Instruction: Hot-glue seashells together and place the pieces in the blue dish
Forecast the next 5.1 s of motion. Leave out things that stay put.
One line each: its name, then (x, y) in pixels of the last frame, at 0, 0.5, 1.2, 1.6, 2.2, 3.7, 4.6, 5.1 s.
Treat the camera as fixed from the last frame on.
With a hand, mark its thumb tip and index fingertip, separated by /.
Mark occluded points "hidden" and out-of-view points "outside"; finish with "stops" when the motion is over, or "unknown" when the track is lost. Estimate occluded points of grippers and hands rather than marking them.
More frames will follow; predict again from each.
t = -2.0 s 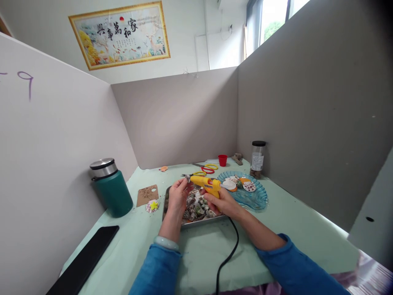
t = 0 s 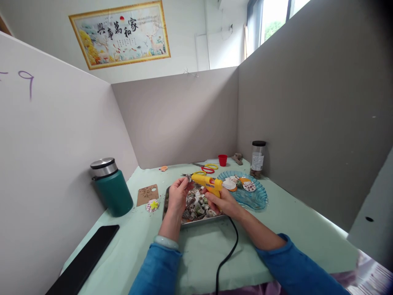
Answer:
yellow hot glue gun: (209, 184) (209, 184) (210, 184) (210, 184) (210, 184) (207, 200) stops
white and gray seashell cluster: (188, 178) (188, 178) (187, 178) (188, 178) (188, 178) (205, 187) stops
left hand: (189, 178)/(189, 179) (188, 177)/(188, 178) (189, 178)/(188, 179) (189, 178)/(188, 178) (188, 178)/(188, 178) (205, 186)/(204, 188) stops
right hand: (205, 193)/(204, 194) (204, 194)/(204, 196) (205, 194)/(204, 196) (205, 194)/(204, 196) (205, 194)/(204, 196) (206, 192)/(203, 184) (208, 191)/(205, 183) (208, 191)/(206, 183)

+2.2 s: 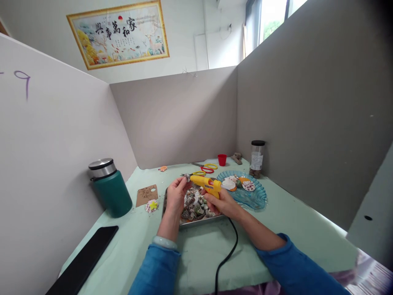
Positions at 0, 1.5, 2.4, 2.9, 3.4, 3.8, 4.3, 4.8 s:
yellow hot glue gun: (209, 184) (206, 200) stops
white and gray seashell cluster: (187, 178) (204, 187) (206, 186) (207, 186) (206, 183) (205, 186) stops
left hand: (187, 178)/(187, 178) (204, 186)/(203, 188) (204, 187)/(205, 190) (204, 185)/(205, 190) (205, 184)/(205, 182) (206, 188)/(202, 182) (206, 187)/(205, 182) (207, 187)/(204, 186)
right hand: (204, 194)/(203, 195) (205, 192)/(202, 184) (207, 191)/(204, 183) (207, 191)/(205, 183) (209, 188)/(203, 179) (206, 192)/(203, 183) stops

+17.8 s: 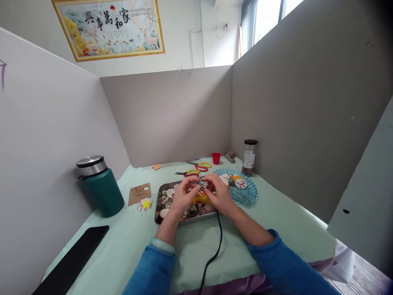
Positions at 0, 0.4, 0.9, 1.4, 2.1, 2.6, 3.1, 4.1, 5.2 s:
white and gray seashell cluster: (203, 184) (202, 184) (221, 170) (234, 176) (236, 184) hidden hidden hidden hidden
small gray-green seashell: hidden hidden hidden hidden hidden hidden hidden (186, 183) (164, 181)
left hand: (201, 187)/(199, 182) (200, 185)/(199, 182) (197, 181)/(194, 178) (196, 181)/(195, 183) (195, 181)/(194, 184) (170, 176)/(170, 180) (164, 197)/(168, 196) (187, 190)/(190, 182) (169, 181)/(167, 177)
right hand: (205, 188)/(202, 182) (203, 188)/(201, 181) (220, 174)/(219, 170) (235, 177)/(234, 174) (238, 187)/(238, 182) (212, 190)/(213, 192) (204, 191)/(205, 194) (189, 187)/(189, 183) (181, 192)/(178, 195)

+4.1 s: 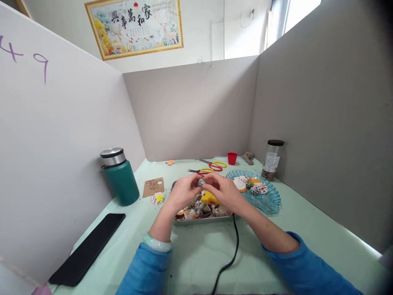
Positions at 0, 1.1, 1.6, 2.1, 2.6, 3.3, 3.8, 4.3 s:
yellow hot glue gun: (209, 197) (209, 197) (209, 197) (209, 197) (211, 196) (218, 173) (223, 174) (225, 173)
small gray-green seashell: (201, 182) (179, 177) (194, 194) hidden hidden hidden hidden hidden
left hand: (202, 189)/(205, 181) (184, 177)/(182, 173) (195, 199)/(199, 192) (198, 190)/(198, 184) (195, 184)/(193, 183) (200, 186)/(200, 187) (204, 188)/(202, 186) (199, 183)/(198, 184)
right hand: (204, 186)/(204, 182) (194, 190)/(191, 193) (201, 180)/(200, 179) (201, 179)/(205, 181) (214, 203)/(216, 192) (206, 183)/(207, 177) (209, 183)/(211, 177) (215, 182)/(214, 179)

